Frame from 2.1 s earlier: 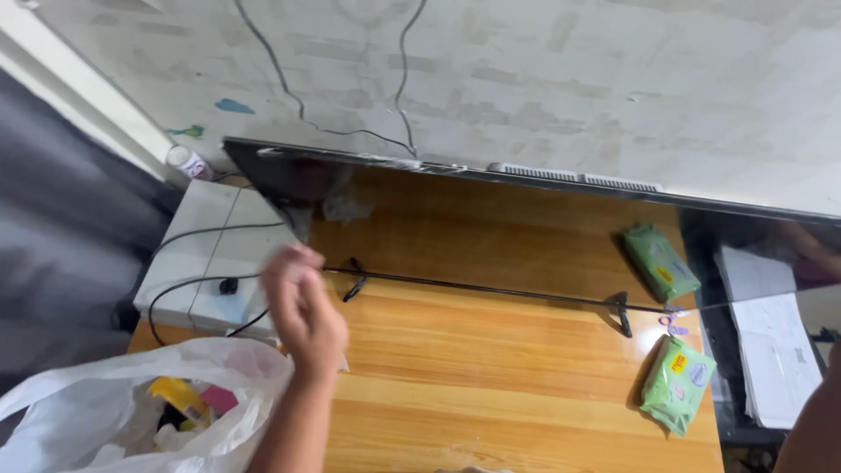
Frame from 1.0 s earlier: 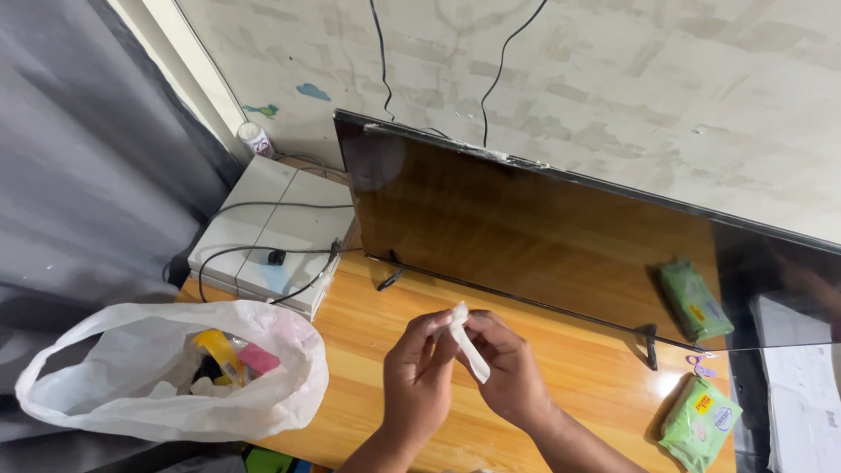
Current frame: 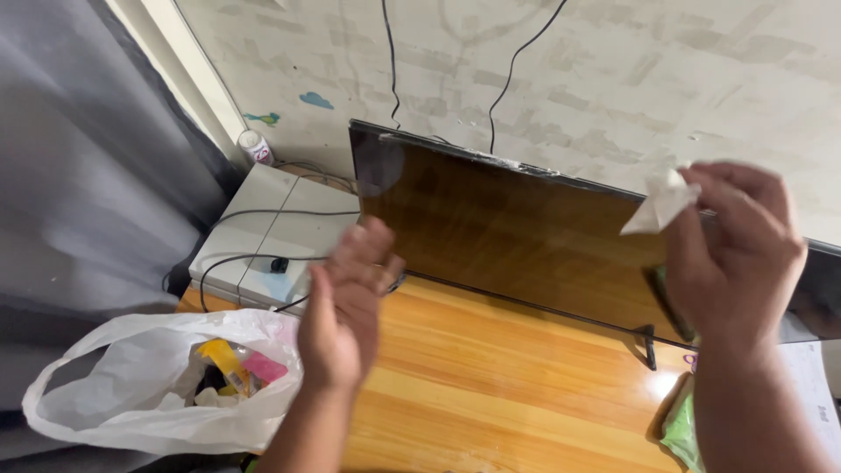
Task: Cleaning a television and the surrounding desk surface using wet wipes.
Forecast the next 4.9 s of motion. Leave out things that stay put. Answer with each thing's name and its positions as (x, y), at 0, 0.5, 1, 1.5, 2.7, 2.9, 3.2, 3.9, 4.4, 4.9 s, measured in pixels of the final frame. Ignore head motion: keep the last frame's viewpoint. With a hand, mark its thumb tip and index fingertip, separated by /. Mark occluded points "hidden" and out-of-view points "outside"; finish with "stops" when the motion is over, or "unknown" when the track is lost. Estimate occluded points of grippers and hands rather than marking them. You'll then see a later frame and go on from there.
crumpled white wet wipe: (661, 201) (542, 173) (396, 137) (305, 60) (368, 144) (323, 143) (394, 89) (407, 150) (340, 141) (314, 121)
left hand: (309, 265)/(356, 228) (329, 188)/(345, 138) (315, 187)/(349, 137) (301, 186)/(353, 143) (303, 178)/(353, 144) (306, 179)/(356, 148) (297, 179)/(352, 144) (307, 179)/(360, 146) (307, 178)/(361, 148) (310, 179)/(367, 156)
right hand: (677, 201)/(671, 188) (572, 174)/(559, 158) (424, 135)/(415, 123) (340, 61)/(336, 51) (408, 156)/(391, 147) (356, 139)/(342, 130) (437, 83)/(427, 72) (443, 146)/(428, 135) (380, 141)/(360, 129) (336, 172)/(314, 146)

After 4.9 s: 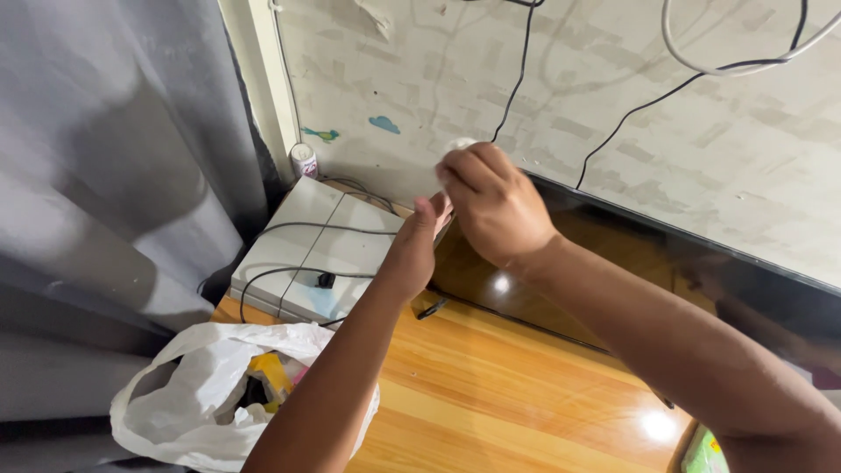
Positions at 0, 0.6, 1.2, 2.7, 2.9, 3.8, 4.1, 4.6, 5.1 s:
crumpled white wet wipe: (456, 151) (487, 165) (335, 332) (250, 396) stops
green wet wipes pack: (704, 455) (704, 455) (704, 455) (704, 455) outside outside outside (709, 410) (683, 416)
left hand: (415, 201)/(457, 183) (404, 196)/(461, 182) (278, 365)/(287, 286) (458, 433)/(451, 405) (470, 435)/(464, 407) (518, 444)/(518, 436) (561, 436)/(551, 418) (550, 374)/(552, 346) (533, 382)/(530, 348)
right hand: (454, 199)/(440, 173) (486, 192)/(474, 173) (353, 323)/(342, 316) outside outside outside (603, 460)/(604, 431) (578, 423)/(610, 366) (574, 397)/(576, 375)

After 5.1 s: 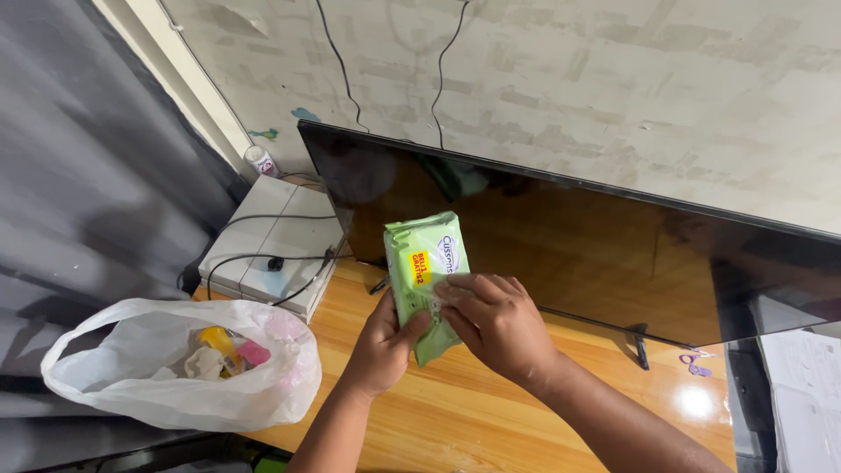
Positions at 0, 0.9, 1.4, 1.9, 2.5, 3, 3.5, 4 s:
green wet wipes pack: (428, 281) (414, 293) (412, 301) (404, 330) (412, 383) (405, 397) stops
white wet wipe: hidden hidden hidden (423, 306) (458, 364) (644, 390) (771, 391) (745, 368)
left hand: (421, 309)/(426, 282) (426, 343)/(399, 272) (424, 352)/(399, 279) (407, 335)/(397, 299) (405, 369)/(401, 359) (349, 267)/(343, 252) (314, 192)/(308, 171) (320, 177)/(301, 146)
right hand: (445, 313)/(442, 292) (451, 320)/(438, 306) (433, 309)/(431, 273) (420, 331)/(422, 293) (503, 339)/(497, 315) (681, 368)/(669, 341) (808, 357)/(831, 330) (772, 335)/(771, 324)

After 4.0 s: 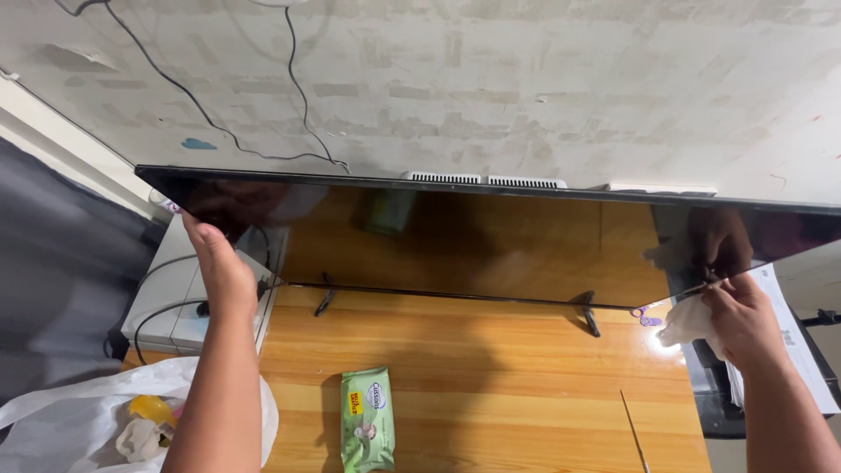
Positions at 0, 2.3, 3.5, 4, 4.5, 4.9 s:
black flat-screen television: (467, 244) (375, 324) stops
white wet wipe: (689, 322) (579, 313) (511, 245) (517, 235) (541, 245) (547, 261)
right hand: (707, 285)/(704, 274) (590, 330)/(596, 316) (502, 268)/(506, 242) (508, 248)/(516, 227) (527, 262)/(543, 235) (541, 294)/(550, 267)

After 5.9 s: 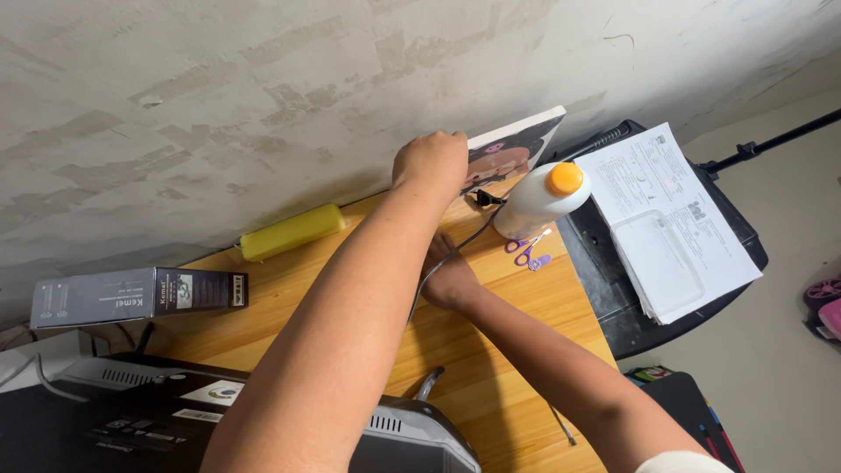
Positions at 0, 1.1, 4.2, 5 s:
cartoon canvas painting: (506, 151) (402, 148) (353, 158) (319, 229)
black TV power cord: (419, 292) (391, 315) outside outside
left hand: (449, 159)/(452, 153) (348, 169)/(332, 171) (251, 218)/(239, 207) (214, 279)/(212, 260)
right hand: (408, 271)/(406, 235) (423, 212)/(413, 202) outside (611, 361)/(641, 305)

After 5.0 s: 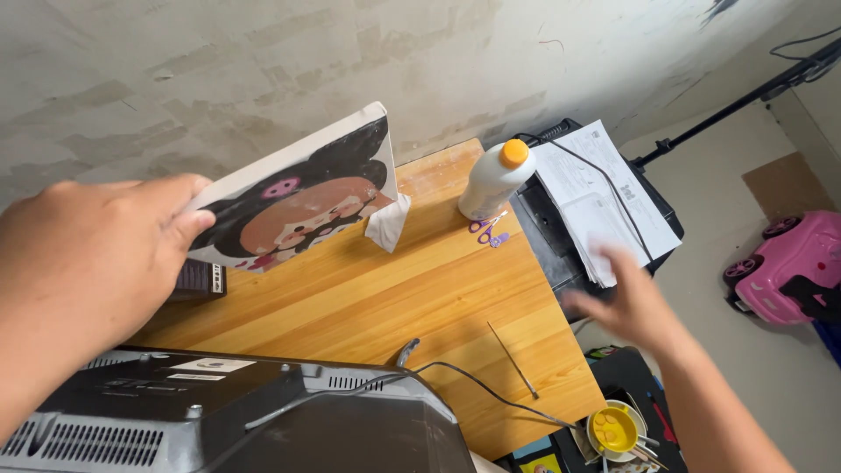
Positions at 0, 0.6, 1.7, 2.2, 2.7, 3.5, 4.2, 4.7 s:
white wet wipe: (388, 223) (388, 223) (388, 223) (388, 223) (388, 223) (390, 200) (420, 151) (466, 138)
cartoon canvas painting: (296, 197) (291, 191) (292, 201) (286, 202) (281, 201) (268, 204) (236, 195) (243, 187)
white bottle with orange cap: (495, 180) (517, 172) (593, 196) (588, 207) (556, 234) stops
left hand: (204, 213)/(200, 200) (198, 210)/(197, 201) (202, 218)/(207, 210) (198, 217)/(203, 209) (192, 217)/(203, 203) (169, 221)/(173, 219) (135, 215)/(150, 205) (135, 210)/(145, 201)
right hand: (567, 304)/(590, 252) (539, 171)/(558, 145) (635, 239)/(615, 249) (620, 257)/(618, 253) (591, 287)/(594, 282) (371, 240)/(377, 210) (407, 185)/(415, 155) (456, 160)/(460, 135)

